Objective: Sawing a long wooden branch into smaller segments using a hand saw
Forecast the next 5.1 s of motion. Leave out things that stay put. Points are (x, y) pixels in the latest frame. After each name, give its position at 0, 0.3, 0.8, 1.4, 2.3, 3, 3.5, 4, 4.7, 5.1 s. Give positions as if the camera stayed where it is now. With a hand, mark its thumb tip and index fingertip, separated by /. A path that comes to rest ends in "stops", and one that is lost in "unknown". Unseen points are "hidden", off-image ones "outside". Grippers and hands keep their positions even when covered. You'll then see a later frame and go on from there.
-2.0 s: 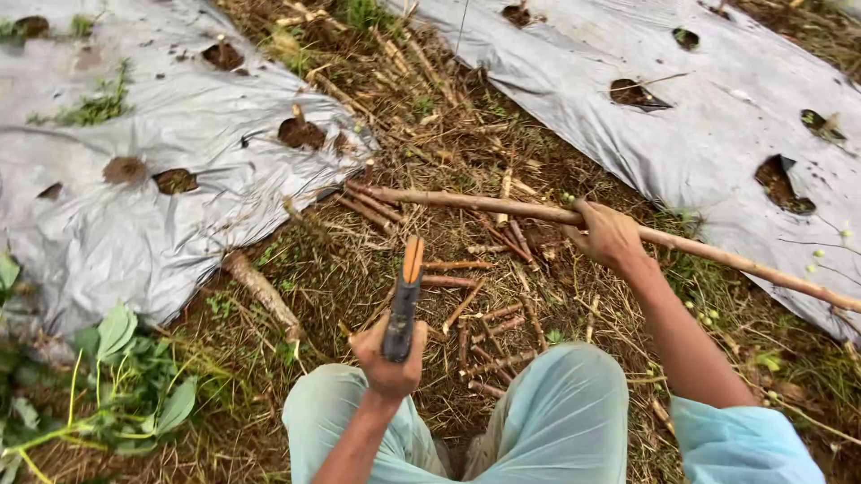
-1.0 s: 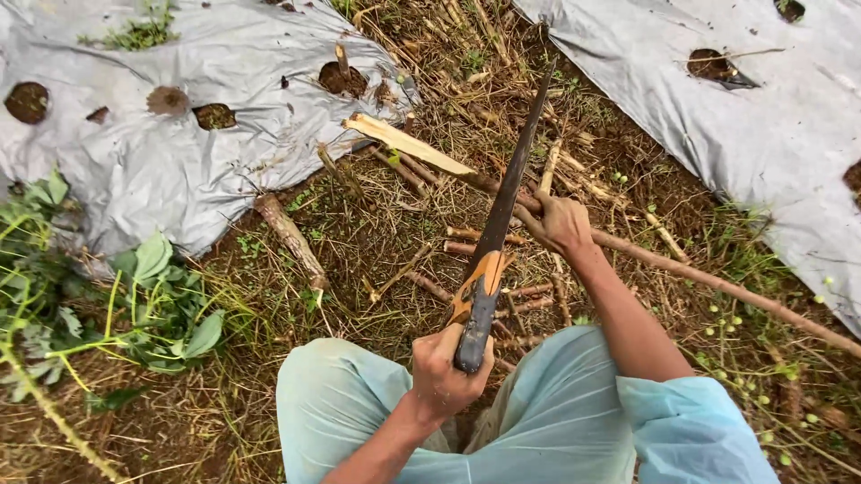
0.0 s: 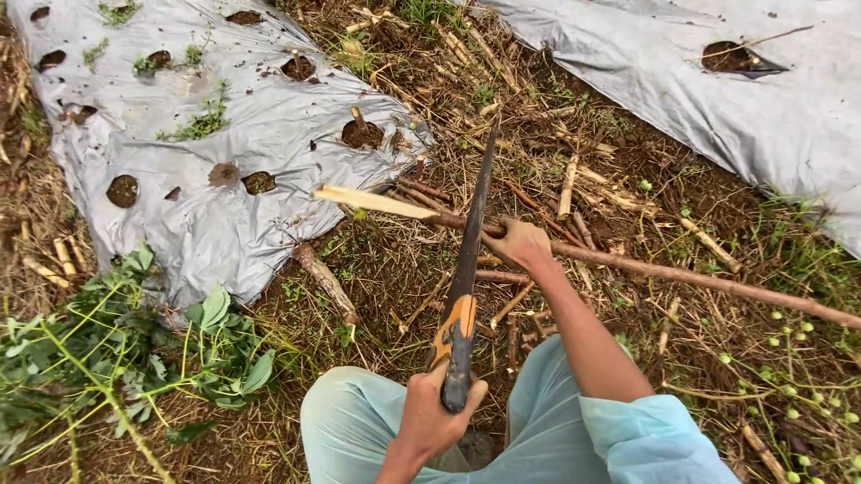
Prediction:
hand saw with orange and black handle: (463, 282) (455, 295) (444, 305) (442, 337) (457, 332) (447, 357) (449, 345) (454, 327) (447, 362) (449, 356)
long reddish-brown branch: (587, 254) (578, 267) (565, 277) (575, 282) (587, 331) (572, 335) (565, 330) (562, 331) (564, 327) (569, 323)
left hand: (484, 387)/(475, 391) (469, 383)/(458, 407) (452, 403)/(444, 413) (444, 444)/(438, 442) (456, 436)/(453, 419) (440, 453)/(432, 435) (442, 436)/(437, 420) (445, 414)/(437, 428) outside/(433, 474) (441, 474)/(439, 461)
right hand: (476, 230)/(503, 244) (477, 246)/(492, 251) (477, 252)/(489, 258) (479, 270)/(495, 279) (499, 300)/(513, 314) (491, 318)/(502, 327) (492, 311)/(506, 321) (495, 309)/(503, 321) (499, 309)/(506, 316) (491, 308)/(509, 322)

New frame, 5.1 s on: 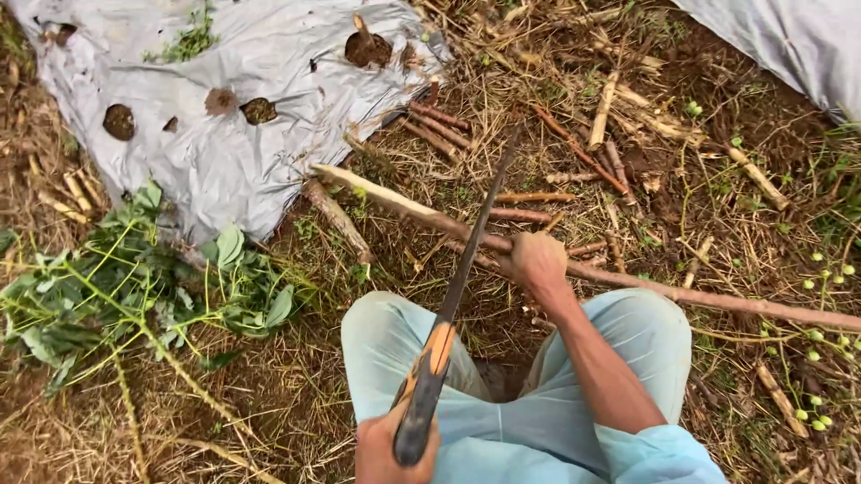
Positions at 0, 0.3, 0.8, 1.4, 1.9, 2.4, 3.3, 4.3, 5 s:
hand saw with orange and black handle: (448, 312) (471, 273) (461, 295) (455, 295) (452, 281) (455, 276) (450, 310) (470, 252) (449, 303)
long reddish-brown branch: (583, 270) (590, 283) (588, 282) (587, 282) (582, 278) (584, 281) (599, 276) (583, 273) (585, 270)
left hand: (435, 427)/(434, 414) (464, 377)/(455, 379) (457, 413)/(450, 408) (452, 401)/(451, 395) (441, 380)/(439, 386) (453, 373)/(451, 381) (446, 414)/(425, 376) (466, 342)/(458, 326) (440, 392)/(426, 387)
right hand: (499, 252)/(518, 267) (504, 258)/(516, 265) (505, 255)/(522, 274) (503, 259)/(519, 271) (495, 258)/(509, 264) (492, 259)/(509, 265) (520, 259)/(527, 266) (476, 251)/(509, 264) (512, 248)/(519, 261)

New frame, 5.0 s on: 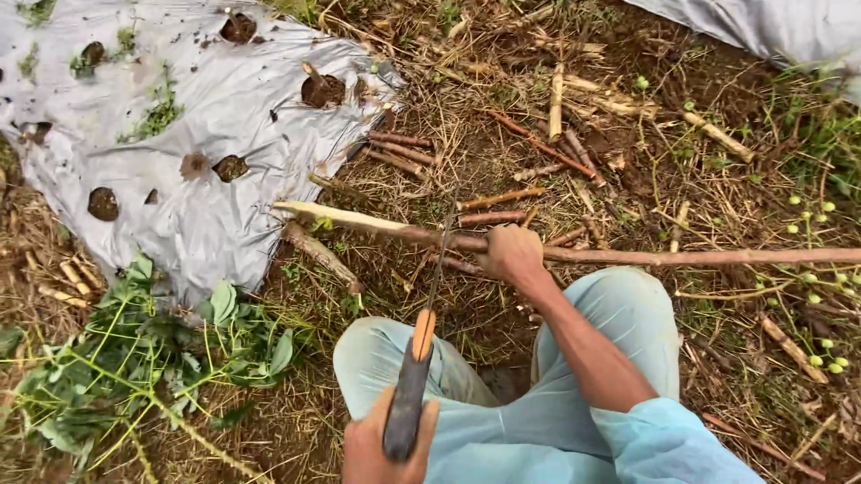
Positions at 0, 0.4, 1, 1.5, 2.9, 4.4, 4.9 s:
hand saw with orange and black handle: (426, 319) (437, 263) (435, 284) (438, 257) (447, 270) (448, 283) (446, 275)
long reddish-brown branch: (565, 254) (569, 263) (566, 255) (571, 253) (584, 254) (589, 252) (576, 251)
left hand: (434, 410)/(421, 408) (451, 345)/(439, 347) (452, 376)/(416, 366) (462, 347)/(427, 335) (469, 385)/(448, 368) (472, 390)/(453, 357) (471, 393)/(443, 349)
right hand: (491, 250)/(500, 260) (469, 258)/(492, 266) (489, 252)/(494, 260) (485, 251)/(494, 259) (494, 252)/(506, 252) (502, 243)/(509, 251) (486, 246)/(501, 257)

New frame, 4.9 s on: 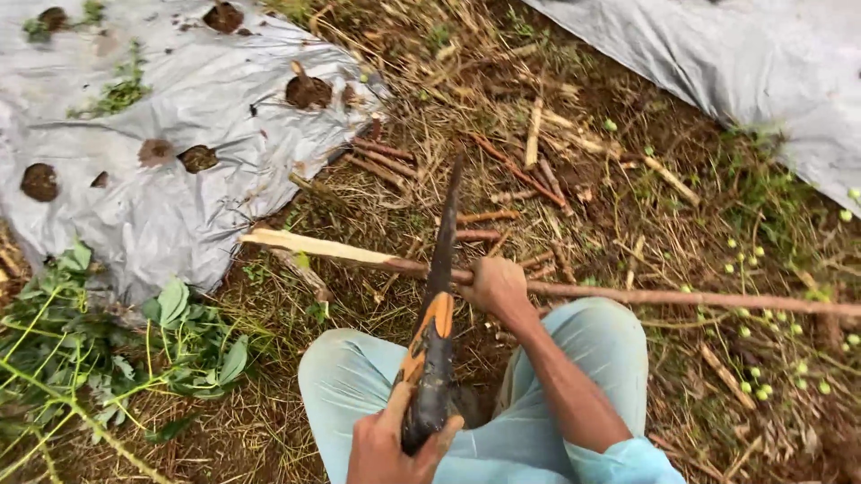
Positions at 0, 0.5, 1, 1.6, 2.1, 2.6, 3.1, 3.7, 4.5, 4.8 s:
hand saw with orange and black handle: (436, 302) (428, 347) (427, 311) (431, 303) (429, 302) (441, 280) (439, 301) (438, 285) (434, 280) (422, 274)
long reddish-brown branch: (552, 289) (556, 291) (562, 298) (560, 293) (565, 294) (568, 281) (572, 287) (578, 304) (580, 272) (570, 271)
left hand: (453, 424)/(427, 377) (424, 474)/(403, 434) (424, 396)/(410, 413) (424, 396)/(415, 403) (429, 397)/(417, 411) (443, 375)/(438, 383) (438, 411)/(413, 362) (439, 352)/(431, 354) (428, 362)/(418, 365) (412, 335)/(403, 353)
right hand: (467, 277)/(480, 288) (484, 283)/(491, 290) (465, 282)/(481, 281) (475, 273)/(486, 280) (469, 273)/(480, 279) (474, 254)/(486, 262) (490, 263)/(500, 274) (476, 278)/(488, 287) (485, 252)/(499, 257) (476, 253)/(490, 260)

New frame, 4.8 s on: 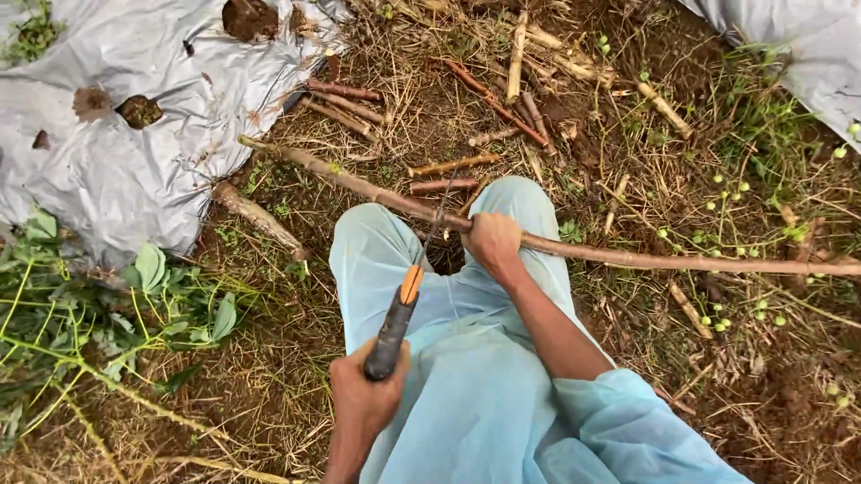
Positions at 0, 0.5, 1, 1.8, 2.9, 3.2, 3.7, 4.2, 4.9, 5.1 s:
hand saw with orange and black handle: (412, 280) (423, 279) (417, 287) (430, 279) (445, 251) (435, 288) (449, 243) (444, 249) (443, 242) (445, 233)
long reddish-brown branch: (565, 250) (577, 254) (588, 256) (599, 258) (615, 262) (614, 260) (618, 255) (621, 249) stops
left hand: (403, 351)/(394, 369) (430, 350)/(404, 370) (412, 353)/(398, 378) (422, 347)/(410, 364) (441, 309)/(430, 321) (430, 358)/(425, 364) (448, 310)/(439, 314) (440, 321)/(440, 297) (445, 307)/(443, 305) (443, 285)/(433, 302)
right hand: (465, 226)/(480, 233) (465, 219)/(481, 235) (472, 227)/(488, 235) (480, 228)/(496, 236) (489, 224)/(500, 232) (494, 225)/(506, 234) (486, 220)/(499, 223) (488, 202)/(501, 216) (488, 197)/(503, 218) (489, 214)/(502, 216)

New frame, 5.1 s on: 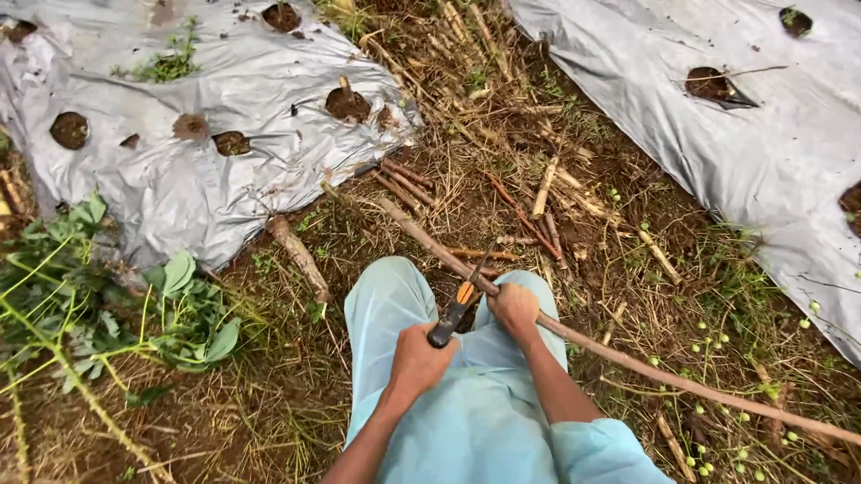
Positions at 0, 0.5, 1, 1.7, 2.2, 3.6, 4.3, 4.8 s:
hand saw with orange and black handle: (464, 293) (464, 304) (450, 343) (448, 339) (450, 339) (455, 338) (460, 335) (449, 326)
long reddish-brown branch: (604, 351) (601, 354) (601, 363) (602, 358) (604, 362) (607, 366) (604, 361) (643, 370)
left hand: (452, 340)/(440, 354) (451, 358)/(439, 373) (437, 407)/(427, 408) (435, 403)/(422, 416) (439, 403)/(422, 414) (441, 410)/(433, 396) (448, 410)/(431, 422) (438, 387)/(423, 398)

